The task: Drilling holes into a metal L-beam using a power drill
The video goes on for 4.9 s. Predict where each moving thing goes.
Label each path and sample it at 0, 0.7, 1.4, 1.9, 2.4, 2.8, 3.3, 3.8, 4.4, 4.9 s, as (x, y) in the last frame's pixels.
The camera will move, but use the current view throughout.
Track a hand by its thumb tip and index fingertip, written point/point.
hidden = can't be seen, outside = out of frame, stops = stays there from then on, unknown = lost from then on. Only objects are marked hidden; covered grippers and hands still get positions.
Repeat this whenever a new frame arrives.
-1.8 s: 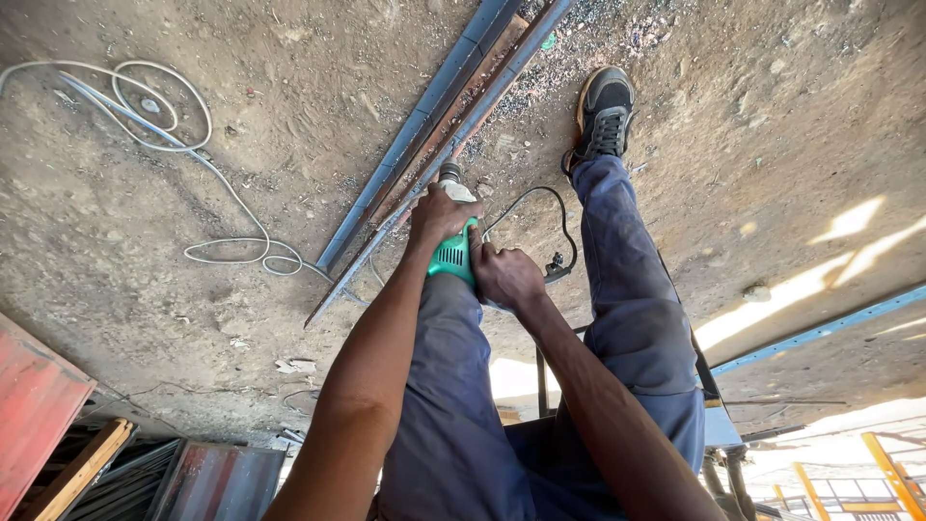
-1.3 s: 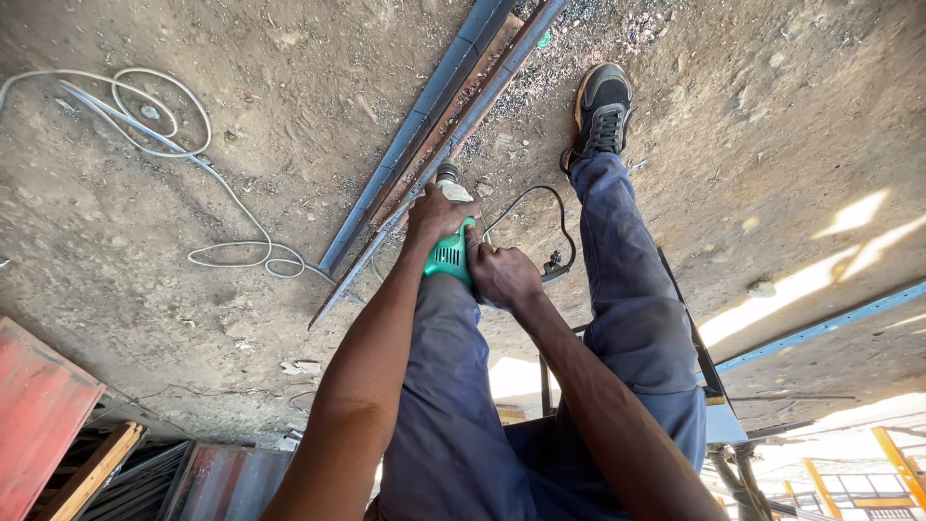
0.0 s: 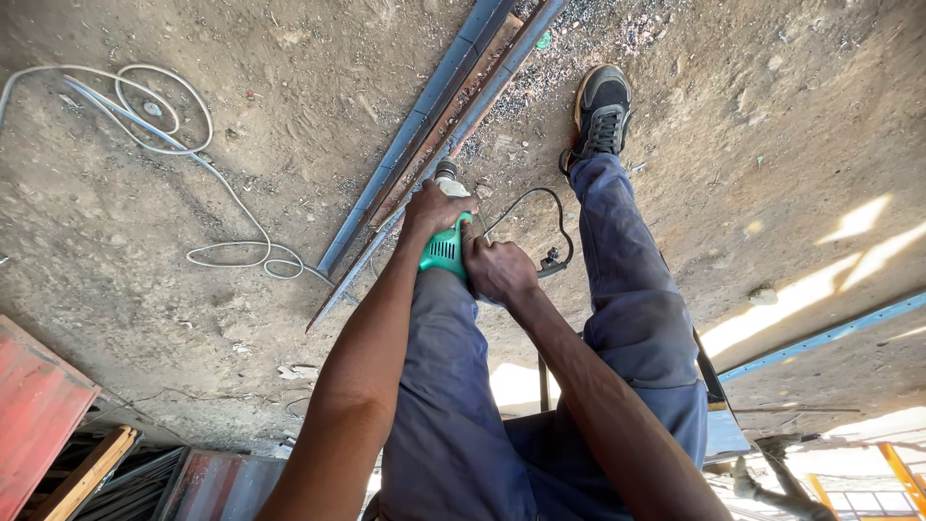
green power drill: (446, 234) (447, 236) (454, 234) (451, 247) (452, 245) (449, 257) (469, 309) (509, 283) (483, 242) (476, 241)
left hand: (485, 202)/(435, 194) (482, 205)/(435, 192) (490, 204)/(438, 191) (481, 222)/(444, 202) (478, 220)/(445, 202) (484, 220)/(448, 209) (497, 274)/(430, 252) (541, 241)/(473, 222) (515, 209)/(458, 192) (505, 207)/(451, 192)
right hand: (483, 262)/(467, 221) (483, 260)/(468, 223) (484, 273)/(476, 226) (484, 271)/(472, 233) (487, 270)/(471, 234) (481, 270)/(465, 236) (495, 364)/(495, 312) (538, 330)/(527, 271) (518, 277)/(497, 229) (507, 272)/(487, 227)

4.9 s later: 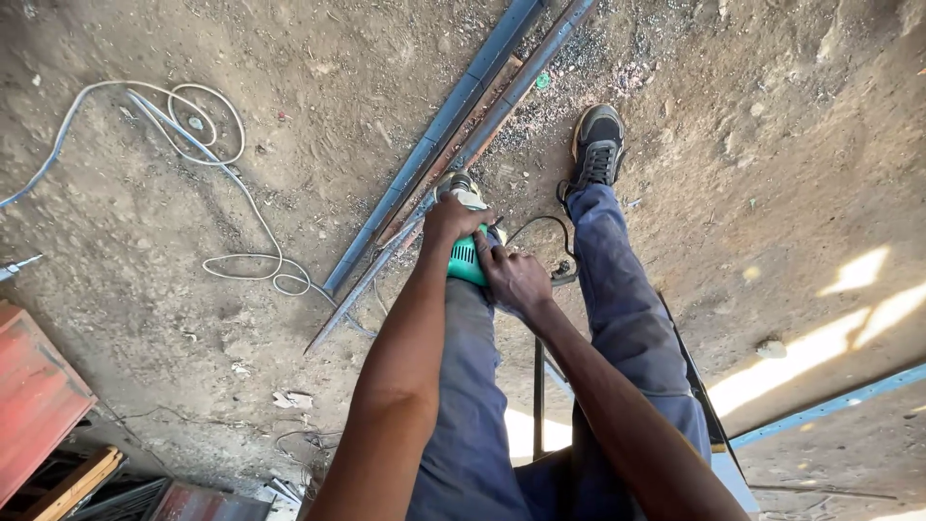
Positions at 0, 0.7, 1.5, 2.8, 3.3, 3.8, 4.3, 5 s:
green power drill: (467, 246) (469, 241) (463, 239) (470, 230) (468, 229) (467, 227) (462, 222) (465, 230)
left hand: (497, 216)/(449, 203) (500, 212)/(451, 200) (488, 214)/(444, 196) (495, 219)/(445, 218) (491, 222)/(444, 217) (484, 215)/(441, 212) (477, 212)/(436, 206) (476, 225)/(432, 213)

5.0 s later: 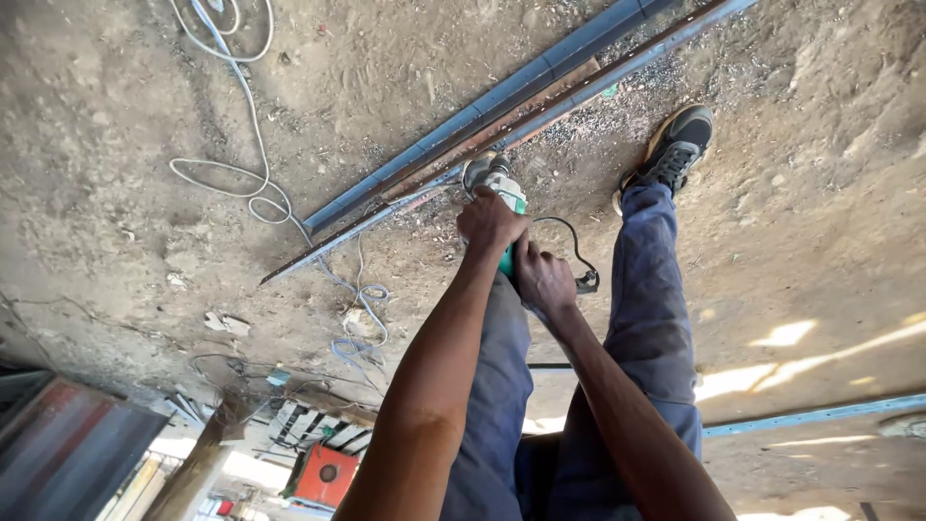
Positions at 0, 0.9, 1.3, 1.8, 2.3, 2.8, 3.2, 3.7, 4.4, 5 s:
left hand: (523, 221)/(477, 194) (526, 222)/(483, 202) (528, 221)/(480, 200) (525, 220)/(475, 195) (531, 213)/(481, 197) (523, 209)/(482, 198) (525, 212)/(483, 197) (512, 193)/(477, 172) (506, 205)/(507, 193) (502, 204)/(507, 194)
right hand: (526, 267)/(525, 230) (526, 265)/(527, 239) (524, 264)/(524, 232) (525, 265)/(521, 226) (526, 262)/(525, 223) (520, 263)/(521, 221) (517, 261)/(520, 218) (514, 252)/(517, 213) (509, 260)/(517, 229) (512, 253)/(518, 219)

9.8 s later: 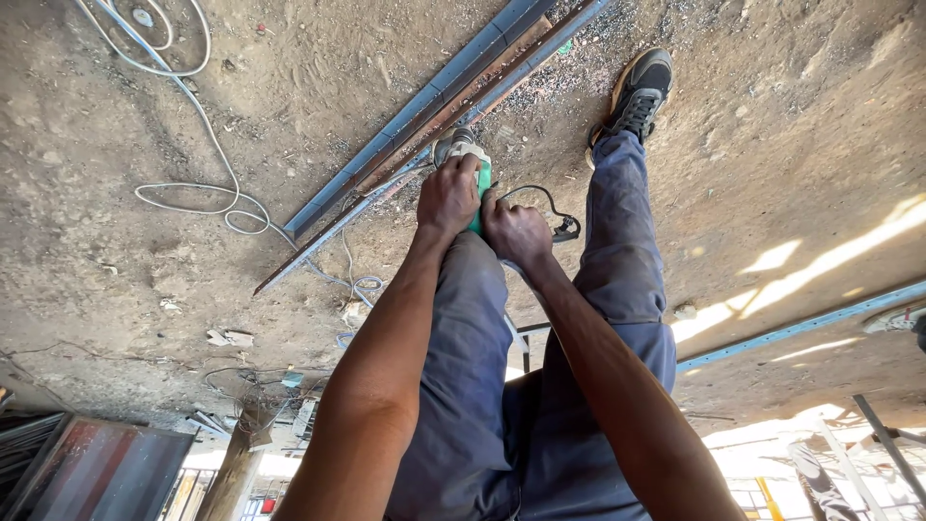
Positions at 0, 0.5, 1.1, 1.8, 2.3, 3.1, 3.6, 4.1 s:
green power drill: (477, 181) (478, 182) (477, 185) (499, 234) (540, 186) (547, 168) (552, 164) (554, 159)
left hand: (470, 173)/(478, 169) (468, 174)/(476, 170) (462, 177)/(467, 170) (527, 208)/(493, 190) (575, 170)/(514, 144) (574, 144)/(523, 124) (577, 141)/(528, 124) (586, 137)/(531, 121)
right hand: (494, 223)/(492, 189) (498, 220)/(495, 191) (493, 205)/(486, 187) (523, 282)/(528, 238) (565, 234)/(565, 184) (570, 210)/(569, 162) (579, 207)/(579, 185) (579, 206)/(581, 185)

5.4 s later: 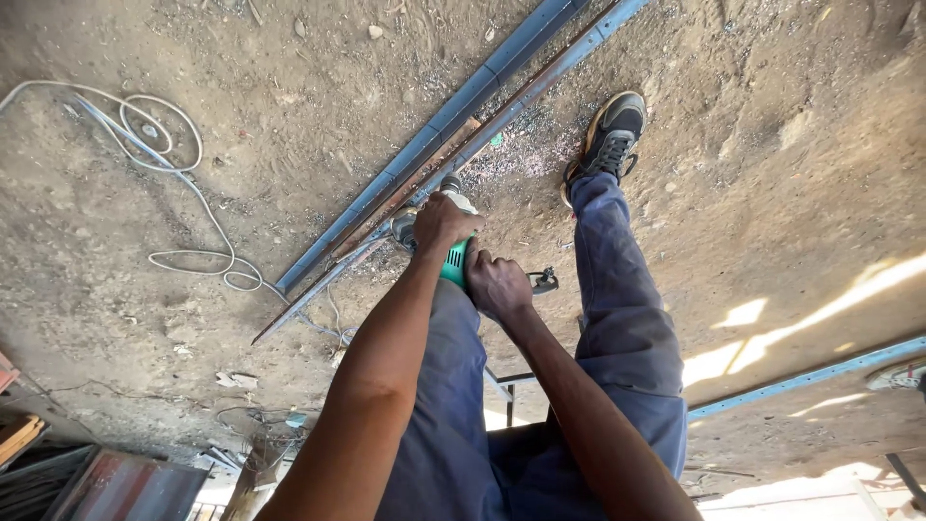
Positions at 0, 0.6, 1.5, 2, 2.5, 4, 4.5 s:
green power drill: (456, 242) (450, 238) (450, 234) stops
left hand: (486, 226)/(438, 206) (486, 220)/(435, 203) (438, 217)/(443, 212) (438, 212)/(446, 206) stops
right hand: (479, 279)/(475, 237) (468, 268)/(470, 232) (466, 271)/(465, 236) stops

